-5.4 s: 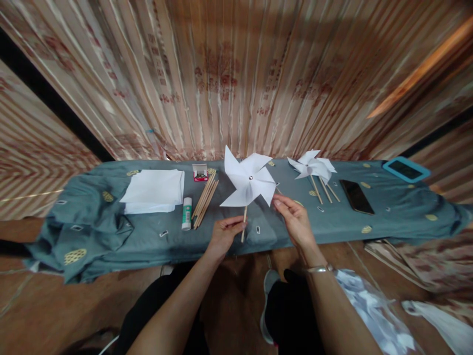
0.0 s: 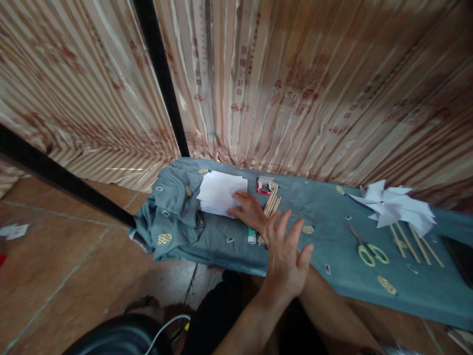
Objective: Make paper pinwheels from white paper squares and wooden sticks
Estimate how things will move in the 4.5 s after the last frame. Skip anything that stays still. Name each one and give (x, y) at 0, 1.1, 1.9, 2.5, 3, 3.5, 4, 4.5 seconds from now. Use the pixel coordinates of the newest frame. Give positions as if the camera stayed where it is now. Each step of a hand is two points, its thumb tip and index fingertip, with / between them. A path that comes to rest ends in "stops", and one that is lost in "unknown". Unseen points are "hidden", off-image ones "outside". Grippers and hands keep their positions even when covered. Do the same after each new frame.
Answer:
white paper square: (222, 191) (249, 167) (320, 236) (310, 238) (311, 237) (310, 237) (304, 235) (302, 235)
left hand: (309, 244)/(303, 221) (304, 241)/(300, 219) (304, 252)/(309, 236) (299, 250)/(300, 241) (290, 243)/(291, 237) (290, 241)/(292, 232) (290, 238)/(289, 229) (284, 241)/(283, 231)
right hand: (229, 212)/(229, 198) (264, 186)/(260, 195) (323, 265)/(314, 263) (326, 247)/(319, 244) (335, 239)/(328, 235) unknown

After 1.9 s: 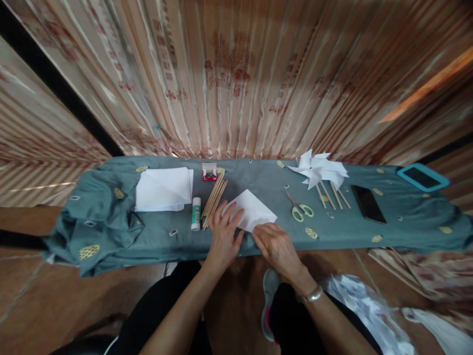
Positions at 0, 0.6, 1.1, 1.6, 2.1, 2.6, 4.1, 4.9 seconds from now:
left hand: (241, 228)/(244, 213) (239, 228)/(241, 220) (232, 223)/(235, 218) (233, 222)/(235, 213) (232, 219)/(233, 211) (227, 223)/(228, 214) (252, 248)/(249, 223) (252, 248)/(248, 224)
right hand: (255, 235)/(251, 235) (260, 219)/(257, 218) (262, 211)/(259, 208) unknown

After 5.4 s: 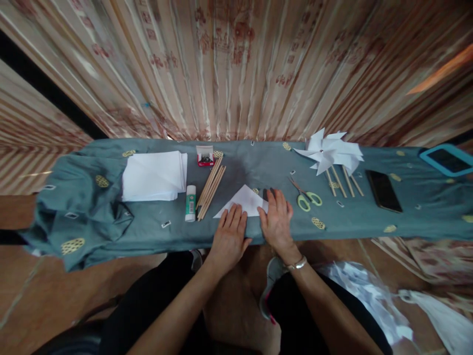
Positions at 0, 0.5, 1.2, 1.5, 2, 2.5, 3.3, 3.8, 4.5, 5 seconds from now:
white paper square: (245, 203) (246, 205) (246, 206) (250, 202) (260, 201) (250, 220) (261, 217) stops
left hand: (248, 238)/(245, 214) (229, 241)/(227, 217) (219, 248)/(221, 223) (225, 244)/(225, 221) (239, 244)/(233, 217) (243, 217)/(234, 196) (263, 229)/(257, 219) (265, 231)/(259, 221) (235, 222)/(228, 200) (249, 230)/(257, 225)
right hand: (261, 207)/(267, 192) (276, 207)/(281, 193) (282, 207)/(286, 195) (276, 207)/(270, 202) (280, 199)/(276, 199) (264, 243)/(258, 225) (256, 237)/(260, 211) (262, 235)/(259, 212) (277, 211)/(286, 191) (283, 220)/(273, 203)

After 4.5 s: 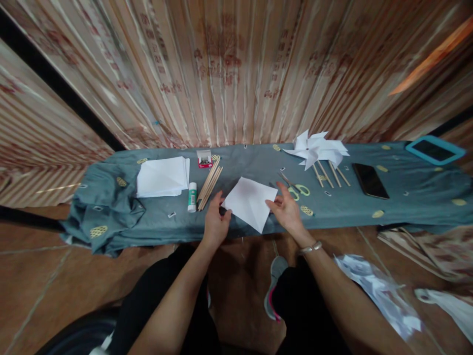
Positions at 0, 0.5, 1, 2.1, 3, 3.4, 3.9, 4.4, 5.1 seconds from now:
left hand: (230, 210)/(224, 192) (243, 217)/(251, 213) (242, 221)/(248, 220) (236, 202)/(237, 205) (238, 201)/(239, 202) (238, 201)/(239, 202) (240, 200)/(239, 202) (240, 198)/(240, 202) (243, 201)/(245, 201)
right hand: (267, 200)/(275, 183) (273, 207)/(263, 192) (266, 218)/(257, 215) (263, 202)/(263, 197) (263, 202)/(265, 197) (263, 201)/(265, 197) (262, 200)/(264, 195) (256, 204)/(249, 193) (253, 201)/(247, 193)

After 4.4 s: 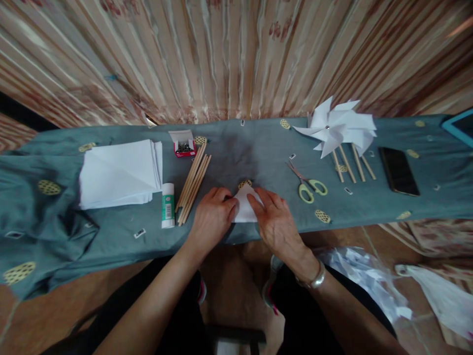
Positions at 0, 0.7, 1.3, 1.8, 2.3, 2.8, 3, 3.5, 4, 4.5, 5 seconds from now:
white paper square: (246, 205) (246, 206) (245, 207) (243, 208) (246, 210) (249, 212) (250, 211) (247, 211) (258, 195) (228, 198) (249, 194)
left hand: (237, 205)/(236, 206) (241, 211)/(243, 208) (245, 238)/(248, 214) (222, 245)/(234, 222) (211, 252)/(217, 225) (213, 254)/(218, 226) (212, 253)/(218, 226) (215, 254)/(218, 226) (232, 248)/(222, 218) (247, 210)/(234, 197) (246, 201)/(240, 189)
right hand: (258, 212)/(248, 196) (254, 208)/(245, 194) (251, 211)/(244, 195) (240, 216)/(244, 197) (282, 214)/(278, 198) (290, 214)/(280, 194) (246, 235)/(235, 217) (281, 223)/(279, 204) (290, 203)/(290, 188) (250, 227)/(243, 211) (269, 194)/(281, 176)

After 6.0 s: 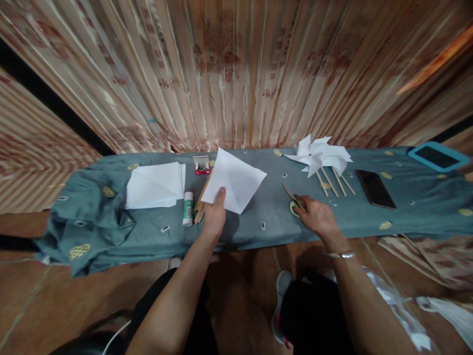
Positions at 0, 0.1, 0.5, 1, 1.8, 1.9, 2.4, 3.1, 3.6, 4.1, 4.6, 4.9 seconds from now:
white paper square: (234, 181) (230, 181) (222, 179) (209, 178) (221, 181) stops
green-handled scissors: (295, 202) (290, 207) (271, 213) (255, 231) (250, 229) stops
left hand: (222, 189)/(218, 183) (219, 187)/(215, 182) (213, 185)/(207, 181) (203, 185)/(196, 177) (215, 190)/(209, 179) stops
right hand: (296, 207)/(297, 200) (293, 210)/(293, 203) (276, 219)/(271, 212) (257, 233)/(248, 229) (250, 235)/(243, 231) stops

